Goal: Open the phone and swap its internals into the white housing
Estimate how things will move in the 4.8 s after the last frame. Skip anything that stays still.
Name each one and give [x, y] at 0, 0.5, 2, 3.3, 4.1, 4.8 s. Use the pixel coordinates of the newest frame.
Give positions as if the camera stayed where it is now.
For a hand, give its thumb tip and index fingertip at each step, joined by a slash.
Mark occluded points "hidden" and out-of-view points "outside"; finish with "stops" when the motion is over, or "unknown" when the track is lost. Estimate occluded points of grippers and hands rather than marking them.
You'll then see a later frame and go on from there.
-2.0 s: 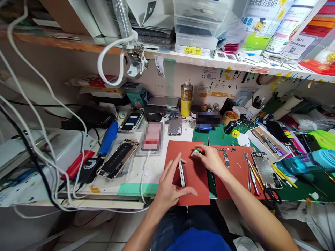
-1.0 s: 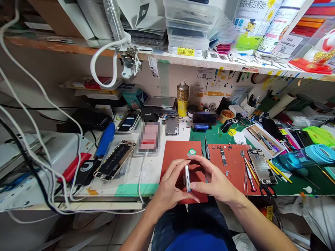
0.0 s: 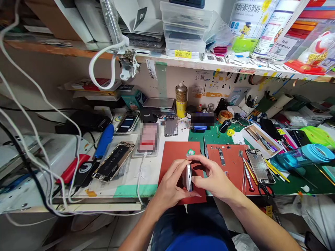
white iPhone: [189, 177] [184, 168] [181, 175] [178, 174] [176, 171] [180, 173]
green-handled metal pry blade: [191, 153] [191, 153] [191, 153] [190, 154] [184, 174] [188, 168]
left hand: [198, 190]/[192, 160] [175, 183]/[186, 170] [174, 178]/[176, 167] [169, 159]/[164, 161] [172, 161]/[168, 163] [174, 165]/[171, 165]
right hand: [195, 182]/[186, 162] [185, 174]/[182, 159] [192, 172]/[181, 166] [191, 155]/[191, 154] [187, 176]/[179, 172] [186, 169]/[185, 173]

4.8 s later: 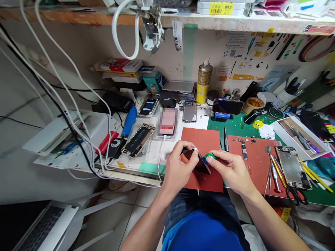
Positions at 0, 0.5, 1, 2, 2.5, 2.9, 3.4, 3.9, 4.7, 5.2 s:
green-handled metal pry blade: [209, 157] [212, 164] [212, 165] [209, 164] [210, 168] [210, 169] [212, 168] [212, 172] [213, 169] [213, 168]
right hand: [208, 158]/[205, 161] [214, 165]/[207, 164] [213, 167]/[206, 166] [210, 164]/[206, 167] [215, 173]/[206, 171] [215, 174]/[206, 171] [213, 168]/[208, 170] [216, 177]/[209, 172] [215, 171]/[209, 173] [215, 171]/[210, 173]

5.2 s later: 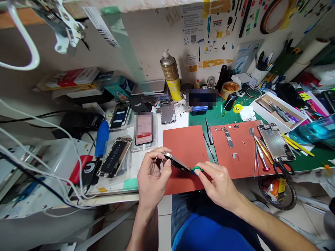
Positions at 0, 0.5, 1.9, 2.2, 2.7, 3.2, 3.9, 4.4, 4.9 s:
white iPhone: [178, 164] [180, 165] [180, 165] [179, 163] [175, 164] [180, 171] [178, 187] [180, 180] [180, 184]
green-handled metal pry blade: [196, 169] [198, 174] [203, 156] [197, 155] [201, 155] stops
left hand: [168, 160]/[164, 160] [169, 158]/[164, 159] [169, 160]/[166, 161] [166, 155]/[163, 157] [158, 149]/[158, 145] [182, 185]/[174, 164] [162, 188]/[198, 189] [167, 188]/[194, 195] [158, 189]/[198, 188]
right hand: [199, 171]/[194, 174] [205, 178]/[196, 176] [201, 158]/[198, 151] [202, 158]/[195, 153] [189, 168]/[186, 164] [188, 157]/[187, 153] [186, 159]/[183, 152] [185, 162]/[182, 147] [182, 158]/[179, 150]

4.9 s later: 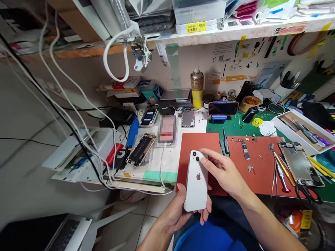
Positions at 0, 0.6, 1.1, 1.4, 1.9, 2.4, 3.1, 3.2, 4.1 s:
white iPhone: [197, 181] [200, 173] [179, 172] [177, 169] [179, 164] [179, 163] [181, 163] [182, 163] hidden
green-handled metal pry blade: [215, 161] [215, 161] [215, 161] [215, 161] [214, 162] [198, 181] [196, 184] [197, 182] [212, 168]
left hand: [178, 181]/[212, 190] [200, 188]/[201, 181] [170, 170]/[161, 156] [178, 169]/[168, 159] [175, 158]/[170, 149] [175, 156]/[172, 147] [180, 157]/[177, 147] [182, 159]/[178, 149] unknown
right hand: [202, 158]/[198, 151] [202, 162]/[203, 157] [195, 188]/[196, 166] [207, 170]/[205, 166] [217, 161]/[215, 158] [198, 182]/[191, 182] [196, 183]/[191, 181] [196, 182]/[192, 184] [211, 163]/[208, 171]

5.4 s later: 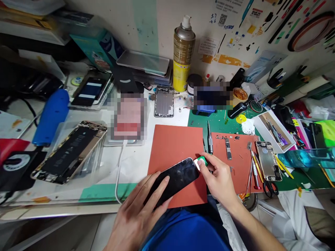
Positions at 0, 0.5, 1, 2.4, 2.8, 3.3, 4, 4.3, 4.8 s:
green-handled metal pry blade: [200, 162] [198, 161] [199, 159] [202, 170] stops
left hand: [163, 195]/[170, 179] [165, 196]/[169, 178] [165, 194]/[165, 175] [165, 193]/[162, 175] stops
right hand: [200, 161]/[196, 155] [198, 160]/[192, 156] [197, 156]/[193, 157] [202, 169]/[197, 165] [201, 168]/[197, 166] [202, 168]/[198, 167] [203, 169]/[198, 171] [203, 169]/[199, 171] [201, 170]/[202, 178]

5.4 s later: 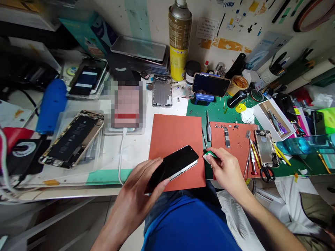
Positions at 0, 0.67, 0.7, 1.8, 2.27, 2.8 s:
green-handled metal pry blade: [209, 155] hidden hidden [228, 167] stops
left hand: [164, 179]/[164, 161] [153, 158]/[156, 153] [151, 157]/[156, 153] [147, 163]/[152, 151] [150, 163]/[149, 147] [149, 162]/[148, 146]

